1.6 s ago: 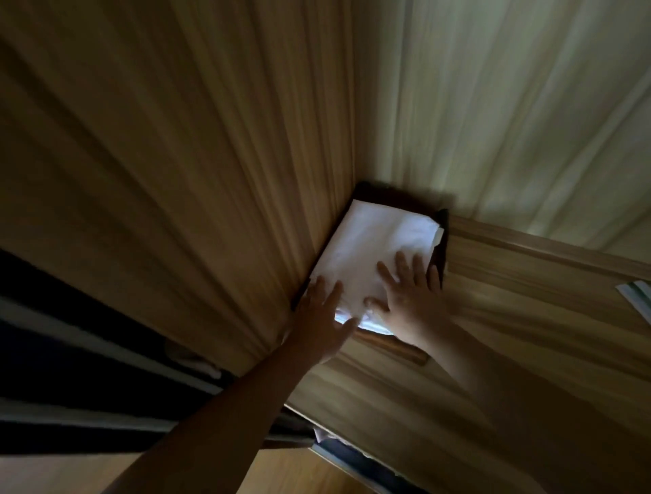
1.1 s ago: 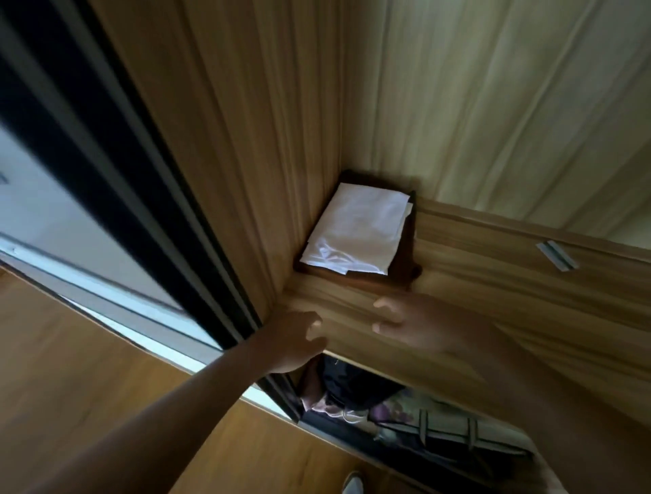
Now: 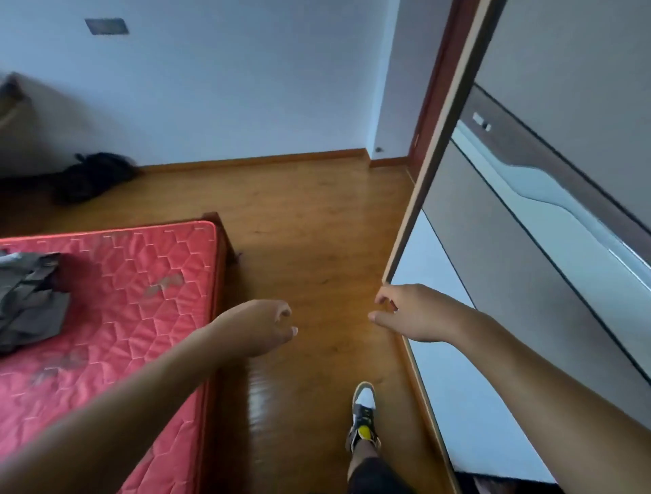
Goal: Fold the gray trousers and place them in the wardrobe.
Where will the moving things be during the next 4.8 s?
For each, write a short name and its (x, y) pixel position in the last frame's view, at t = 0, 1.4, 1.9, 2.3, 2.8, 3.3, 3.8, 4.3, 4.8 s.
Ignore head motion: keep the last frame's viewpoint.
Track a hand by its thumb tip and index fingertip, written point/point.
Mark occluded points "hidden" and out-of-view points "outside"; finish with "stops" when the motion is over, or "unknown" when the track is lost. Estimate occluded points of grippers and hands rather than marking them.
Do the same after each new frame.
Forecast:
light gray trousers: hidden outside outside outside outside outside outside outside (42, 193)
left hand: (298, 328)/(289, 312) (168, 139)/(162, 145) (168, 105)/(162, 115) (139, 112)/(133, 125) (75, 129)/(71, 144) (47, 177)/(48, 191) (71, 221)/(74, 232) (55, 212)/(75, 221) (30, 155)/(23, 159)
right hand: (368, 312)/(376, 298) (196, 110)/(200, 114) (184, 74)/(186, 80) (137, 79)/(136, 85) (62, 107)/(61, 110) (29, 176)/(28, 185) (15, 245)/outside (4, 215)/(7, 215) (14, 136)/(14, 142)

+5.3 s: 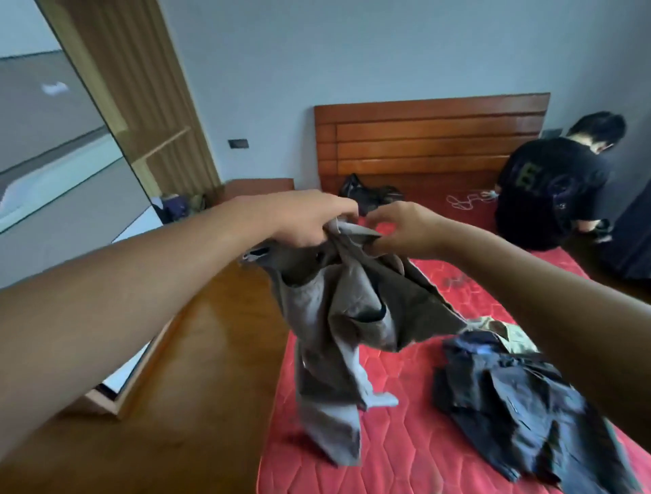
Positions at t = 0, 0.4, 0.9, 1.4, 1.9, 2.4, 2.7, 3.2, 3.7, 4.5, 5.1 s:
light gray trousers: (341, 316) (321, 335) (358, 314) (350, 297) (346, 317) (346, 298) (350, 301) (359, 344) (363, 351) (359, 356) (368, 372)
left hand: (322, 235)/(348, 227) (252, 230)/(256, 227) (219, 261)/(229, 262) (200, 197)/(217, 193) (218, 280)/(229, 246) (233, 210)/(226, 224) (241, 196)/(241, 216) (248, 266)/(272, 279) (288, 300)/(318, 303) (360, 303)/(362, 259) (362, 324)/(371, 286)
right hand: (367, 251)/(363, 240) (372, 164)/(370, 170) (466, 193)/(448, 178) (475, 191)/(459, 182) (438, 264)/(440, 217) (436, 192)/(456, 200) (446, 191)/(472, 186) (440, 265)/(415, 279) (427, 302)/(396, 305) (388, 297)/(370, 278) (418, 302)/(395, 298)

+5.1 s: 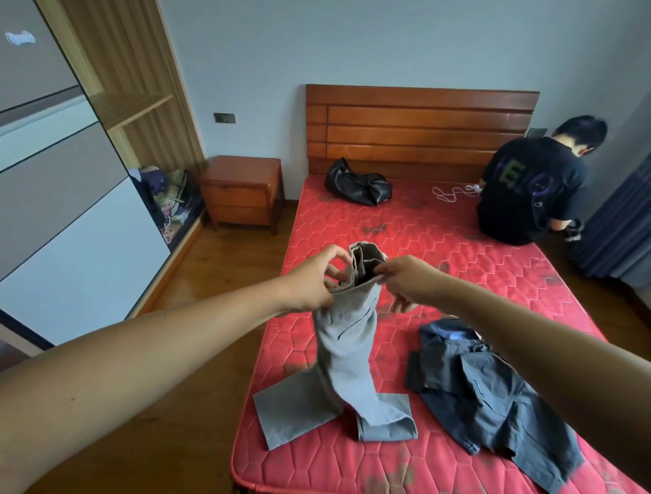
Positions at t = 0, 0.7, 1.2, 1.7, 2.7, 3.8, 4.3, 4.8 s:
light gray trousers: (346, 351) (333, 344) (342, 295) (336, 233) (301, 222) (310, 221) (311, 231) (294, 230)
left hand: (343, 305)/(354, 268) (276, 251)/(306, 269) (293, 183)/(303, 157) (287, 41)/(290, 7) (332, 3)/outside outside (327, 23)/(326, 0) outside
right hand: (399, 286)/(377, 281) (374, 288)/(362, 278) (399, 180)/(398, 137) (417, 48)/(410, 23) (393, 192)/(369, 206) (383, 206)/(383, 194) (361, 55)/(361, 53) (372, 238)/(368, 241)

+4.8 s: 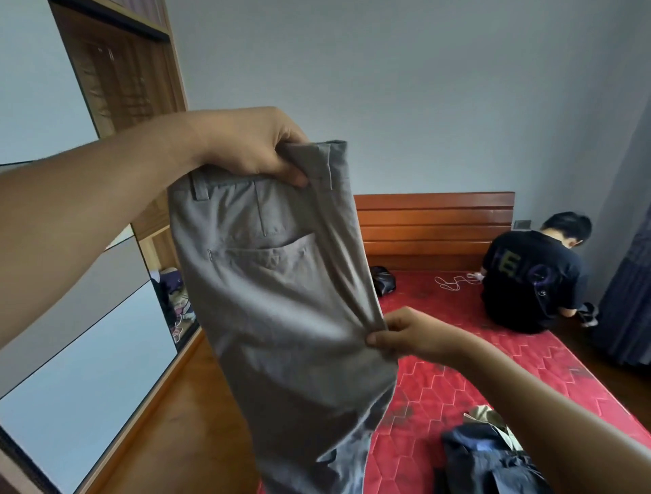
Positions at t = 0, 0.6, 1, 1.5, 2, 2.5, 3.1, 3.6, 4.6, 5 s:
light gray trousers: (300, 331) (327, 364) (357, 366) (368, 364) (370, 447) outside stops
left hand: (306, 187)/(315, 180) (314, 255)/(310, 232) (286, 263)/(293, 243) (325, 260)/(336, 247) (332, 388)/(331, 380) (333, 369)/(322, 352) (346, 456)/(343, 438) (343, 423)/(339, 409) outside outside
right hand: (368, 344)/(366, 348) (365, 240)/(358, 228) (414, 259)/(407, 244) (448, 287)/(437, 262) (400, 391)/(397, 385) (371, 372)/(380, 355) (352, 451)/(355, 431) (357, 419)/(359, 404) outside outside

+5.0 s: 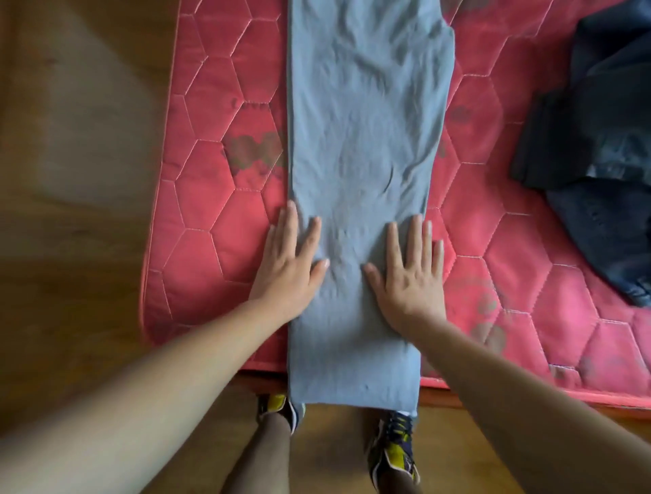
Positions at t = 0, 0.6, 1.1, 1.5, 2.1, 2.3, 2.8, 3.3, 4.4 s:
light gray trousers: (359, 178) (358, 185) (358, 215) (358, 238) (361, 164) (359, 171) (361, 190) (358, 204) (361, 156)
left hand: (322, 262)/(310, 222) (312, 364)/(300, 356) (319, 447)/(320, 431) (301, 464)/(305, 426) (284, 204)/(299, 232) (306, 262)/(308, 259) (302, 325)/(306, 326) (311, 240)/(315, 242) (306, 225)/(314, 230)
right hand: (371, 263)/(398, 226) (394, 372)/(394, 359) (394, 432)/(377, 425) (405, 475)/(399, 430) (436, 182)/(416, 229) (398, 259)/(405, 265) (405, 322)/(401, 331) (387, 235)/(397, 248) (386, 232)/(391, 242)

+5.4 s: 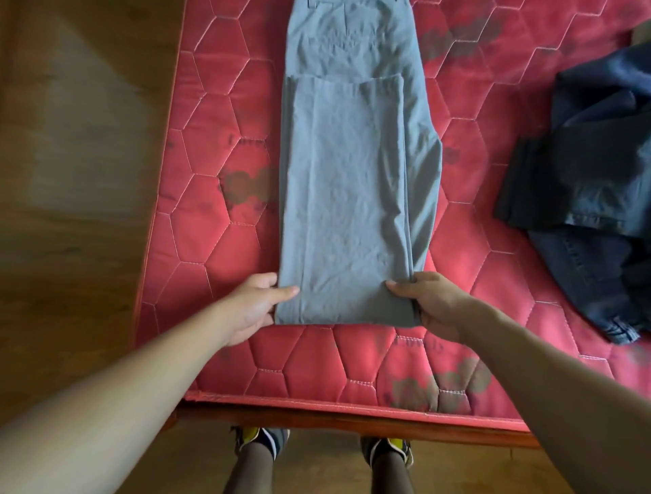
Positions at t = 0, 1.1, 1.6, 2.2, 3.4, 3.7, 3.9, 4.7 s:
light gray trousers: (356, 173) (350, 231) (348, 219) (353, 211) (352, 219) stops
left hand: (299, 292)/(303, 285) (307, 177)/(308, 174) (302, 126)/(303, 122) (298, 100)/(298, 90) (303, 272)/(292, 235) (322, 271)/(312, 228) (315, 313)/(309, 269) (331, 210)/(322, 175)
right hand: (386, 287)/(382, 288) (380, 169)/(382, 174) (371, 131)/(377, 132) (384, 88)/(387, 81) (380, 271)/(394, 234) (364, 265)/(382, 223) (362, 314)/(378, 265) (358, 206)/(374, 172)

